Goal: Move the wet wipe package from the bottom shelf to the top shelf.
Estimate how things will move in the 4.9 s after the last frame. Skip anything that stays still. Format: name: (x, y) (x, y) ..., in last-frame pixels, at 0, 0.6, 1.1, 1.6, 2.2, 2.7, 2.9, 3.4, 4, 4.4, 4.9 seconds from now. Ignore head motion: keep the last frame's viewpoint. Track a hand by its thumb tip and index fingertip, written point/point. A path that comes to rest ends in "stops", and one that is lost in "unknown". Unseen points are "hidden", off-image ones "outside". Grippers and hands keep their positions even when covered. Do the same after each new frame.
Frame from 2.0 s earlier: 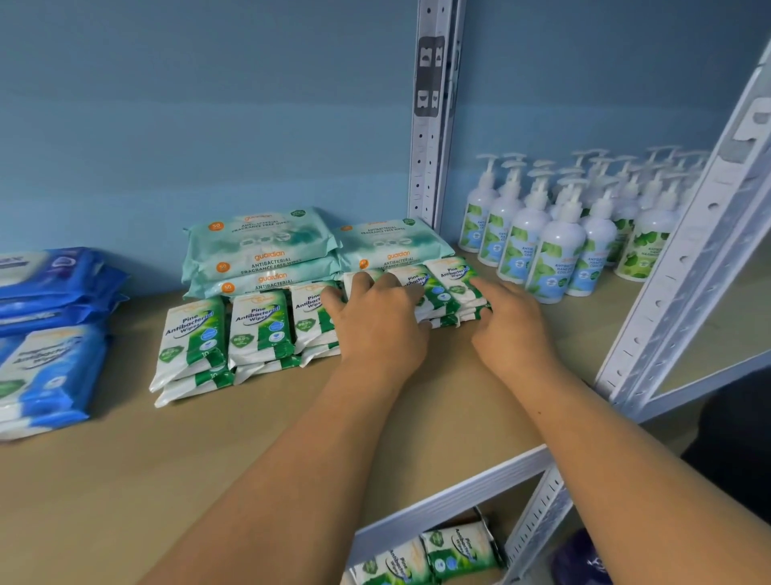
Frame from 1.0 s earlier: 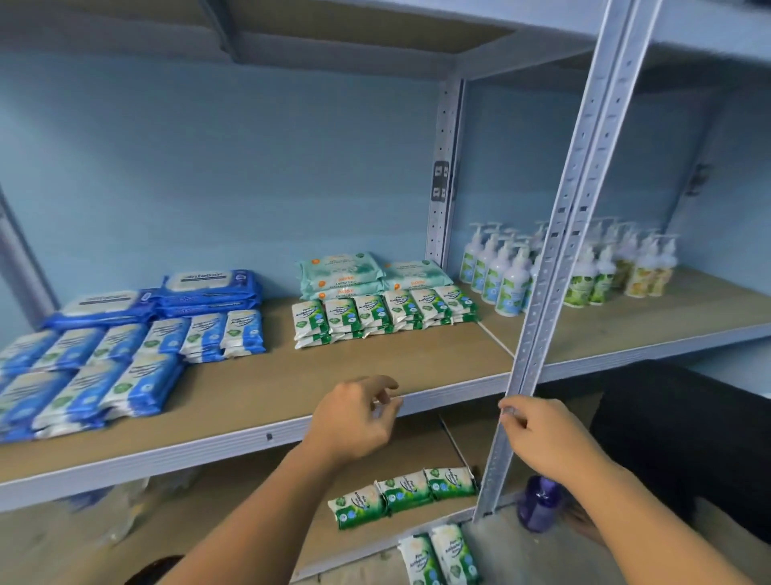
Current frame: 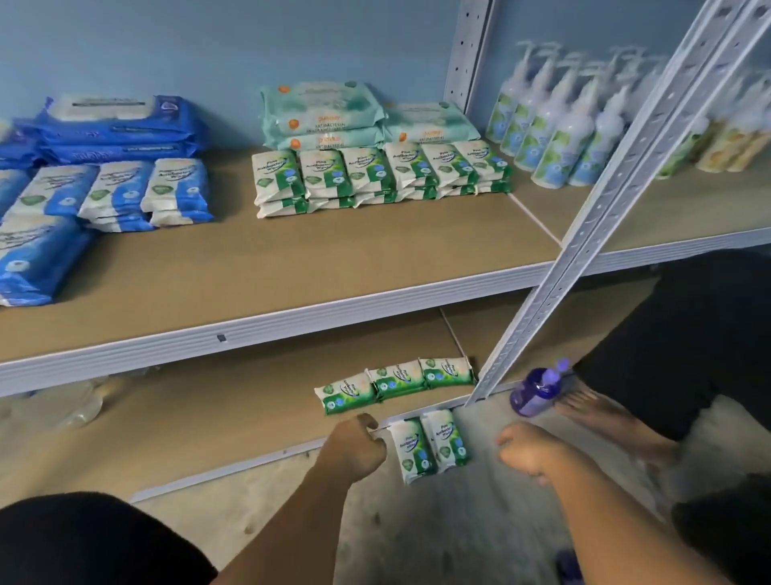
green and white wet wipe packs: (412, 450) (414, 447) (416, 445) (402, 447) (375, 454) (324, 367) (294, 288) (283, 250) (280, 262) (271, 261) (267, 262)
green and white wet wipe packs: (445, 439) (445, 438) (445, 445) (442, 447) (437, 452) (426, 355) (401, 291) (358, 252) (363, 256) (359, 261) (355, 260)
left hand: (376, 438)/(376, 427) (404, 441)/(401, 452) (415, 442)/(408, 445) (401, 441)/(387, 430) (372, 435)/(373, 401) (313, 346)/(311, 290) (279, 259)/(272, 196) (268, 219)/(256, 180) (255, 233)/(252, 203) (271, 291)/(282, 245) (272, 292)/(275, 252)
right hand: (505, 451)/(500, 448) (455, 438)/(455, 433) (440, 440)/(446, 440) (433, 444)/(446, 438) (427, 445)/(437, 393) (406, 355)/(425, 277) (378, 285)/(404, 213) (333, 227)/(365, 182) (346, 226)/(376, 187) (343, 235)/(368, 193) (346, 253)/(339, 247)

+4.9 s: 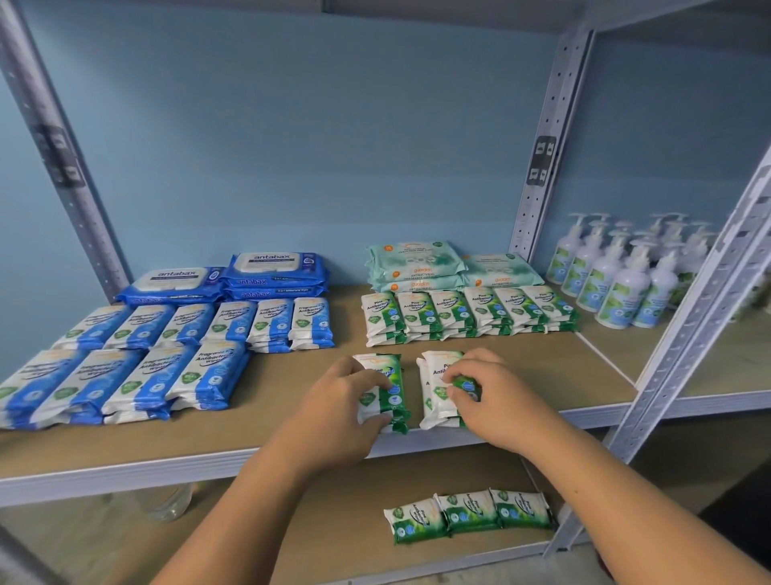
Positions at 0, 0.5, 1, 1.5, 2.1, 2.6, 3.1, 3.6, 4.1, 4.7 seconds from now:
green and white wet wipe packs: (383, 388) (393, 378) (395, 363) (391, 362) stops
green and white wet wipe packs: (446, 387) (445, 386) (436, 364) (435, 358) (429, 352) stops
green and white wet wipe packs: (414, 520) (414, 520) (414, 520) (414, 520) (414, 520) (414, 520) (429, 514) (402, 530) (410, 567) (505, 578)
green and white wet wipe packs: (466, 511) (466, 511) (466, 511) (466, 511) (466, 511) (466, 511) (465, 509) (464, 514) (464, 574) (563, 544)
left hand: (391, 416)/(394, 382) (402, 406)/(403, 370) (405, 388)/(405, 354) (403, 392)/(399, 350) (422, 513)/(430, 507) (425, 494)/(423, 477) (422, 505)/(426, 488) (406, 516)/(398, 510) (424, 562)/(401, 539) (523, 574)/(480, 512)
right hand: (448, 386)/(441, 380) (451, 415)/(445, 390) (450, 387)/(438, 367) (470, 386)/(444, 347) (540, 501)/(513, 467) (509, 527)/(513, 535) (468, 497)/(467, 526) (463, 497)/(459, 522) (464, 550)/(471, 571) (552, 546)/(565, 522)

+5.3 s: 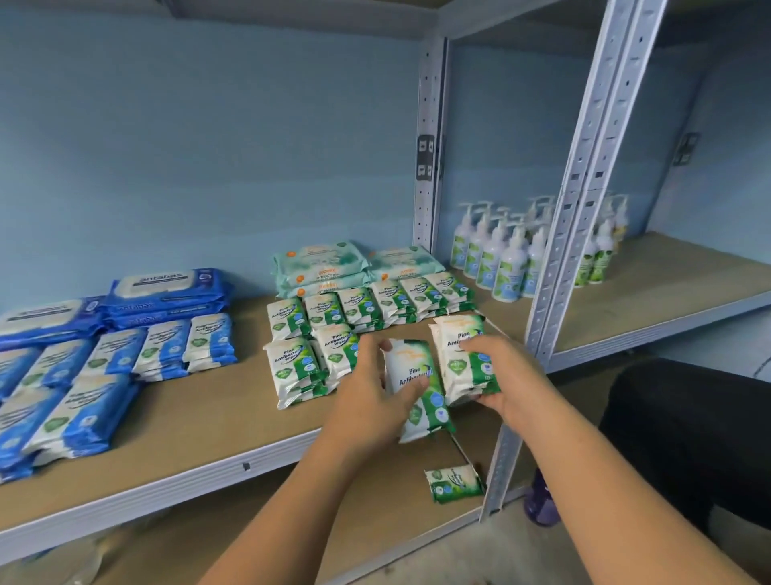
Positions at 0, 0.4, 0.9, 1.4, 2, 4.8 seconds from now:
green and white wet wipe packs: (416, 388) (413, 365) (404, 368) (393, 359) (383, 345) (380, 345)
green and white wet wipe packs: (464, 357) (447, 353) (442, 354) (440, 351) (431, 346) (416, 333)
left hand: (427, 375)/(392, 351) (420, 345)/(391, 329) (412, 356)/(399, 339) (399, 389)/(406, 357) (387, 360)/(383, 320) (358, 491)/(350, 483)
right hand: (458, 350)/(462, 340) (437, 341)/(448, 324) (448, 335)/(446, 324) (466, 377)/(438, 344) (451, 369)/(436, 342) (450, 478)/(450, 496)

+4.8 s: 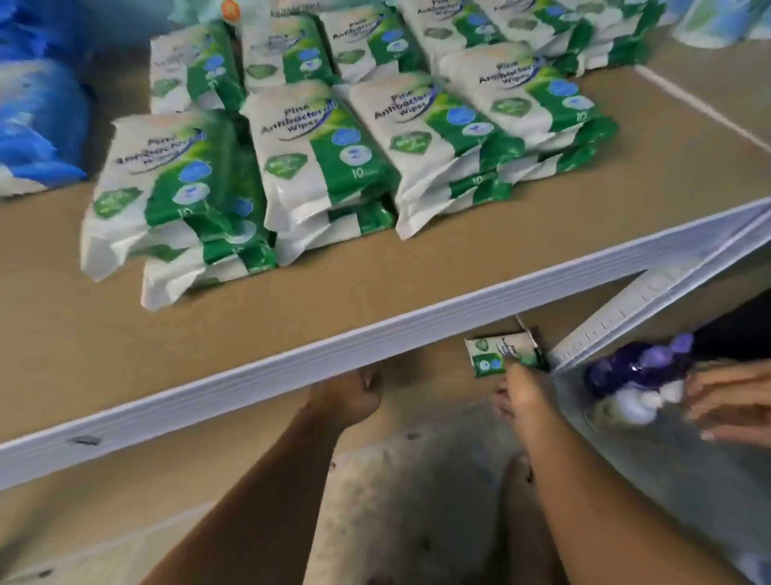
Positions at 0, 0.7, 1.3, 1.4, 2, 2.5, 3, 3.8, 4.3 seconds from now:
green and white wet wipe packs: (504, 352) (495, 346) (497, 393) (511, 395) outside (729, 108) (750, 80) (667, 65) (636, 43)
left hand: (375, 368)/(365, 354) (400, 394)/(387, 362) (386, 437)/(387, 420) (384, 458)/(386, 441) (447, 420)/(515, 310) (406, 198)/(418, 128) (433, 187)/(442, 125) (433, 193)/(442, 132) (449, 233)/(428, 119)
right hand: (503, 354)/(499, 374) (488, 341)/(505, 344) (490, 387)/(511, 364) (506, 383)/(524, 363) outside (688, 69)/(715, 45) (745, 100)/(702, 82) (695, 165)/(646, 94) (638, 166)/(603, 85)

